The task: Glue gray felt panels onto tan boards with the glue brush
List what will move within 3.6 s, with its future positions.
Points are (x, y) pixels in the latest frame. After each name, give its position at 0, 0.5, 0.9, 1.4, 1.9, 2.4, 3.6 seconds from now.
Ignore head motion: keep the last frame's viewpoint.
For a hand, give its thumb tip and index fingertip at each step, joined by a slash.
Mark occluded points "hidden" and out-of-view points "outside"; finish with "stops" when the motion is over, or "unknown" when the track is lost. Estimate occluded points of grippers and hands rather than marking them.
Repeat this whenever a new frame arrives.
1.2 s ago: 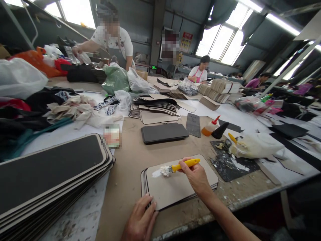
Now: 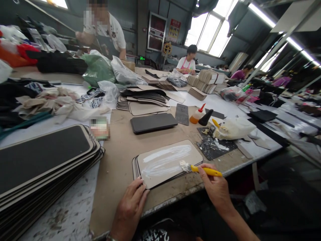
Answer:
yellow-handled glue brush: (201, 170) (202, 165) (203, 156) (167, 161) (171, 165) (182, 154) (218, 141)
left hand: (144, 192)/(147, 185) (145, 194)/(147, 186) (144, 192)/(146, 185) (143, 191)/(147, 186) (143, 191)/(147, 187) (143, 191)/(147, 187) (143, 180)/(143, 176)
right hand: (200, 168)/(199, 168) (200, 167)/(197, 165) (200, 155)/(198, 154) (167, 162)/(165, 161) (169, 165)/(167, 166) (179, 155)/(178, 155) (215, 136)/(214, 139)

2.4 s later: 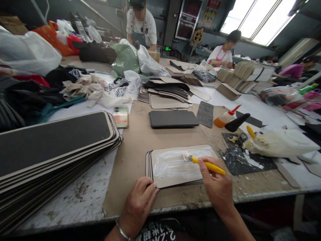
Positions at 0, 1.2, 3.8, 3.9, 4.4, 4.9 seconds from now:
yellow-handled glue brush: (203, 163) (257, 157) (197, 119) (196, 119) stops
gray felt panel: (174, 118) (174, 118) (174, 118) (174, 118) (175, 115) (176, 108)
left hand: (154, 190)/(158, 187) (156, 180)/(156, 175) (159, 125)/(153, 120) (160, 125)/(155, 120) (160, 124)/(157, 120) (170, 108)/(173, 115)
right hand: (199, 164)/(198, 162) (254, 150)/(250, 153) (193, 124)/(195, 121) (193, 124)/(195, 121) (194, 122)/(194, 123) (195, 112)/(191, 115)

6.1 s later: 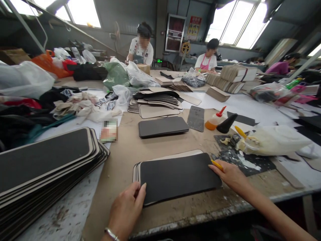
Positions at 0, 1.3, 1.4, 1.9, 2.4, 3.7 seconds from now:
yellow-handled glue brush: (219, 166) (216, 163) (216, 163) (210, 171) (210, 171) hidden
gray felt panel: (180, 176) (175, 172) (177, 172) (165, 176) (165, 177) (163, 174)
tan board: (176, 155) (176, 155) (176, 155) (169, 195) stops
left hand: (143, 186)/(139, 200) (140, 185)/(138, 189) (138, 186)/(138, 185) (129, 181)/(129, 184) (129, 181)/(129, 185) (124, 181)/(124, 176)

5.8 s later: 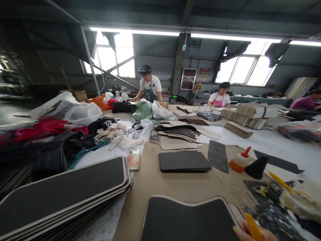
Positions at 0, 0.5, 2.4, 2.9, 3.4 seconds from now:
yellow-handled glue brush: (281, 240) outside (261, 239) (263, 230) (250, 238)
gray felt panel: (210, 226) (220, 223) (200, 231) (195, 228) (185, 234)

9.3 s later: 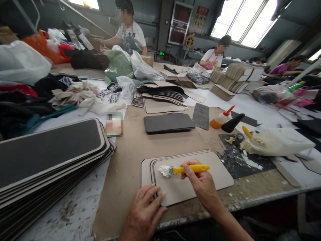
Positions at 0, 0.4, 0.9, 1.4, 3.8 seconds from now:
yellow-handled glue brush: (184, 169) (232, 164) (188, 178) (225, 197) (221, 192)
right hand: (185, 165)/(183, 167) (232, 161)/(231, 162) (187, 180)/(183, 177) (224, 197)/(220, 193) (219, 194)/(212, 187)

